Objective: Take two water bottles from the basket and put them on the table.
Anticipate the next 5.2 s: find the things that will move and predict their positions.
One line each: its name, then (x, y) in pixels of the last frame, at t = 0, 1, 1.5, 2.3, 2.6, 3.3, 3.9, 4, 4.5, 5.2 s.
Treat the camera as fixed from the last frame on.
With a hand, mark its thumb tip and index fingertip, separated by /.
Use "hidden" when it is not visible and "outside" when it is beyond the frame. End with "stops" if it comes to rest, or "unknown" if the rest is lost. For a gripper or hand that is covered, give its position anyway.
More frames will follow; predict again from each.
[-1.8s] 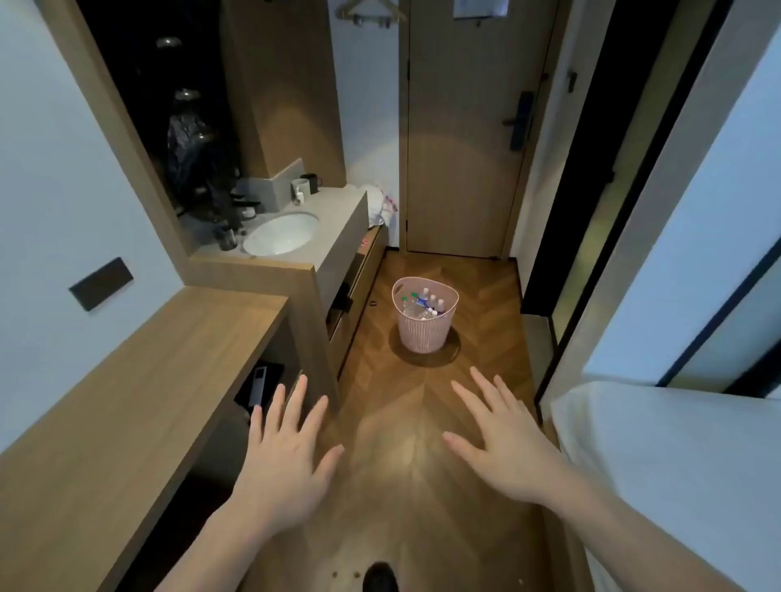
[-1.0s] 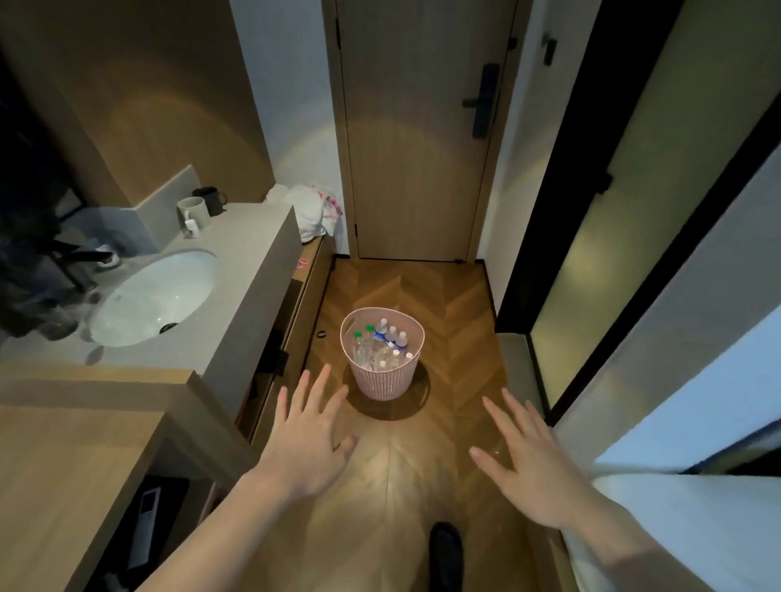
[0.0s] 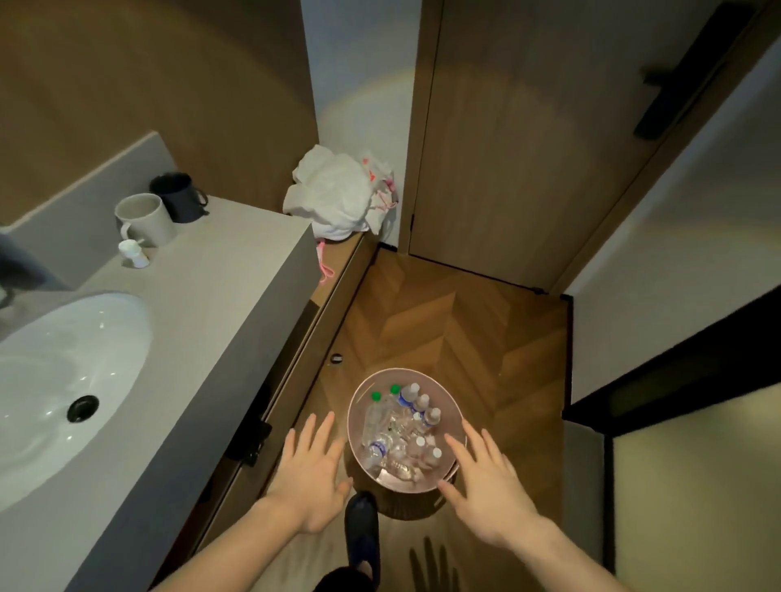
white-capped water bottle with red label: (415, 448) (415, 448) (414, 428) (413, 374) (400, 383) outside hidden hidden hidden hidden
white-capped water bottle with red label: (428, 459) (428, 459) (427, 450) (457, 384) (454, 381) outside hidden hidden hidden hidden
left hand: (356, 470)/(347, 420) (421, 442)/(420, 428) (419, 438)/(421, 429) (422, 377)/(411, 368) (408, 380)/(388, 384) outside unknown
right hand: (436, 471)/(448, 424) (433, 440)/(435, 436) (435, 454)/(435, 464) (462, 385)/(460, 373) (454, 380)/(452, 371) outside unknown

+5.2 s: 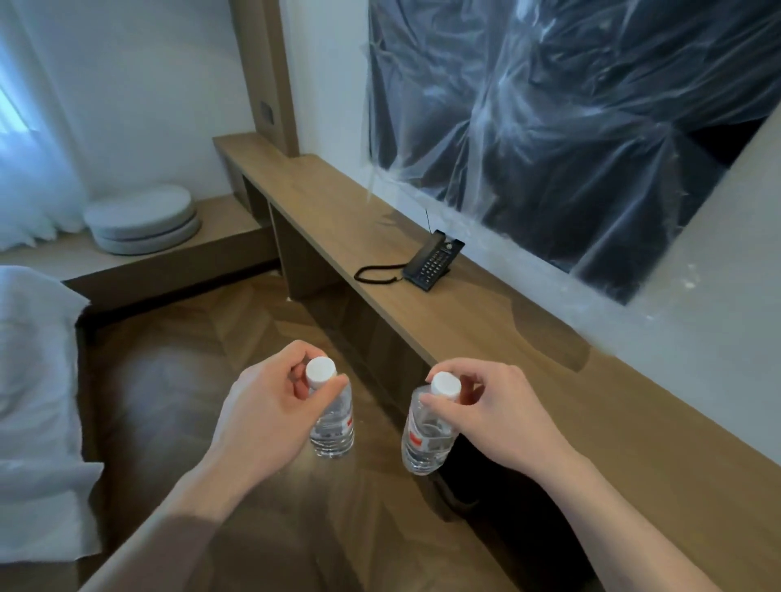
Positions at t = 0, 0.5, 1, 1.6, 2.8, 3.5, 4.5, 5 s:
white-capped water bottle with red label: (330, 413) (299, 337) (274, 266) (244, 227) (256, 185) (290, 182) stops
white-capped water bottle with red label: (431, 427) (362, 322) (330, 235) (286, 192) (287, 158) (297, 157) stops
left hand: (344, 379)/(327, 375) (289, 258)/(278, 257) (266, 185)/(258, 186) (227, 151)/(221, 150) (249, 124)/(245, 124) (274, 129)/(271, 127) (256, 117)/(267, 113) (246, 144)/(267, 138)
right hand: (424, 394)/(429, 390) (345, 275)/(351, 277) (313, 202)/(317, 201) (270, 161)/(274, 158) (275, 134)/(276, 131) (289, 137)/(290, 136) (271, 126)/(289, 123) (238, 161)/(258, 161)

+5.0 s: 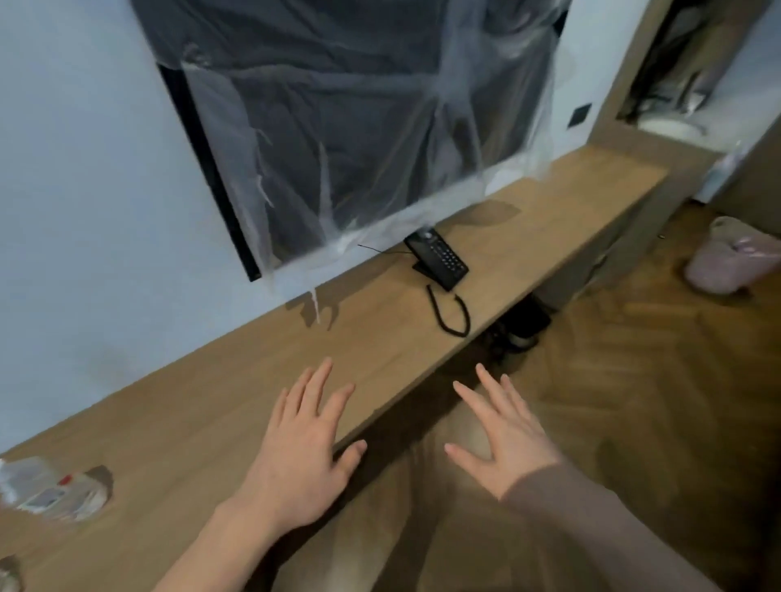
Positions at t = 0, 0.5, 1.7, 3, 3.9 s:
left hand: (367, 433)/(355, 372) (610, 371)/(604, 316) outside outside outside
right hand: (444, 435)/(455, 374) (705, 411)/(730, 363) outside outside outside

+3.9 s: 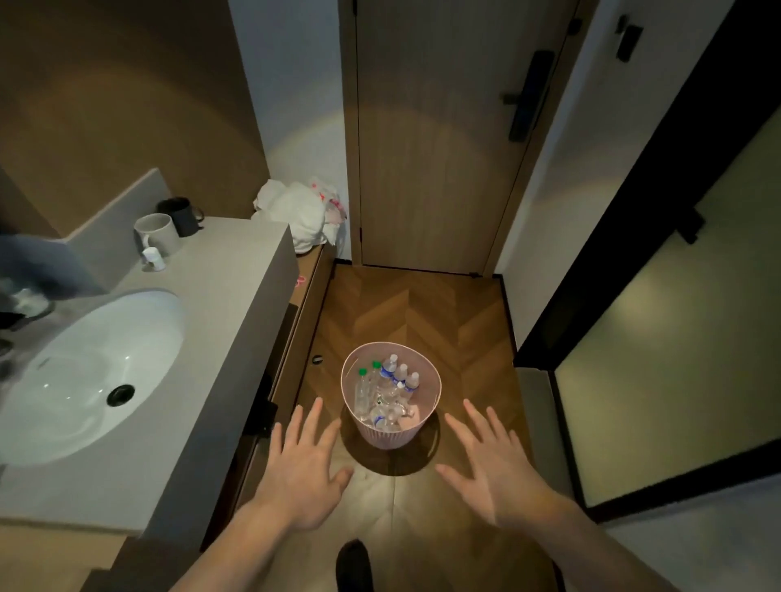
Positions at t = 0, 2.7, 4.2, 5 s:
green-capped water bottle: (362, 391) (361, 353) outside hidden
green-capped water bottle: (375, 380) (383, 347) (288, 545) hidden
left hand: (357, 456)/(341, 407) (360, 346)/(362, 351) outside unknown
right hand: (431, 456)/(446, 404) (385, 339)/(383, 340) (255, 554)/(250, 539) unknown

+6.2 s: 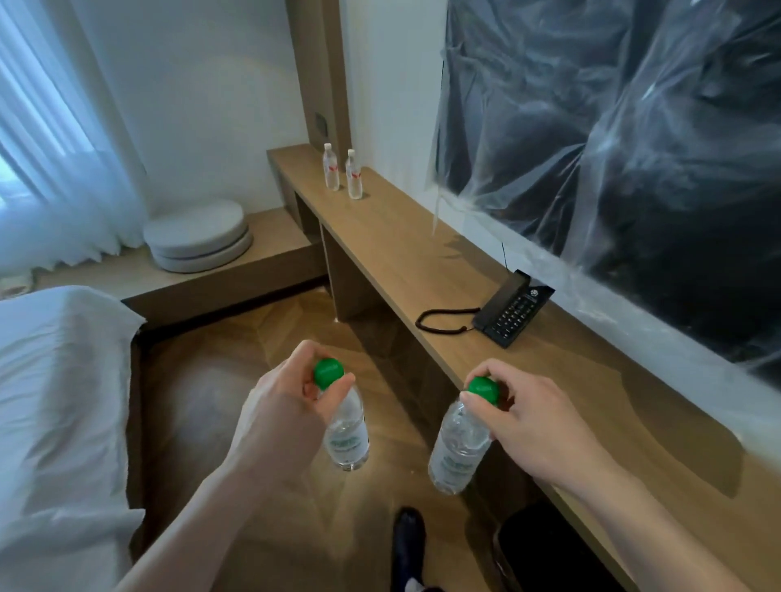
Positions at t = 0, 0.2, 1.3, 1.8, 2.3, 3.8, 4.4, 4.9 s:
green-capped water bottle: (343, 420) (341, 339) (280, 178) (300, 160) (320, 154) hidden hidden hidden
green-capped water bottle: (463, 441) (435, 370) (341, 213) (349, 201) (361, 183) (362, 190) (362, 190) hidden
left hand: (349, 377)/(334, 372) (345, 305)/(334, 300) (288, 168)/(282, 164) (305, 152)/(302, 148) (326, 149)/(322, 147) (326, 133)/(336, 129) (313, 188)/(337, 180) (281, 237)/(305, 232)
right hand: (460, 393)/(470, 396) (424, 319)/(434, 324) (329, 175)/(334, 179) (339, 166)/(342, 168) (353, 152)/(355, 153) (338, 150)/(355, 143) (295, 204)/(317, 209) (233, 255)/(239, 274)

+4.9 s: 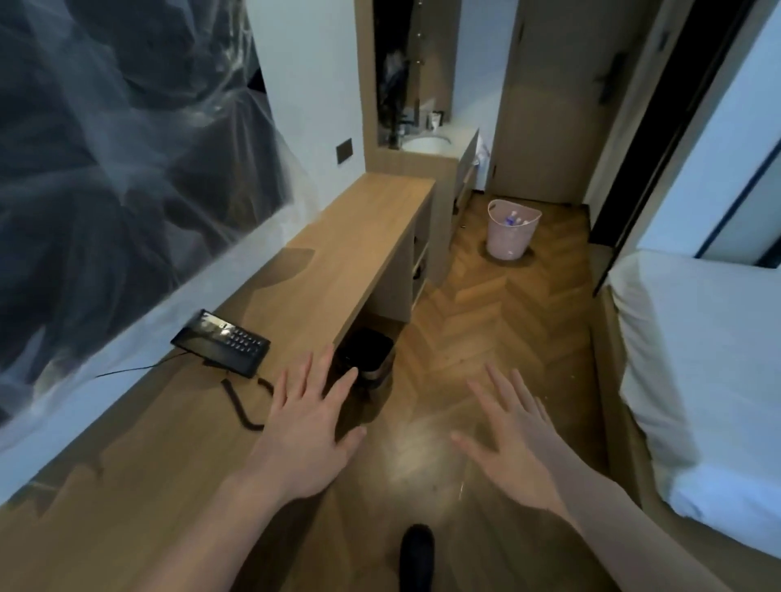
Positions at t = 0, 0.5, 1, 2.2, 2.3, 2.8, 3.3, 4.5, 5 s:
left hand: (368, 418)/(357, 357) (457, 283)/(451, 248) (537, 222)/(532, 199) (526, 150)/(524, 140) (527, 149)/(526, 139) (531, 141)/(527, 134) (525, 139)/(523, 134) (513, 199)/(511, 200) (514, 218)/(515, 216)
right hand: (451, 426)/(466, 365) (522, 277)/(531, 255) (580, 236)/(594, 217) (558, 151)/(567, 143) (559, 149)/(568, 142) (560, 142)/(565, 138) (550, 134)/(554, 132) (520, 197)/(521, 199) (517, 220)/(517, 220)

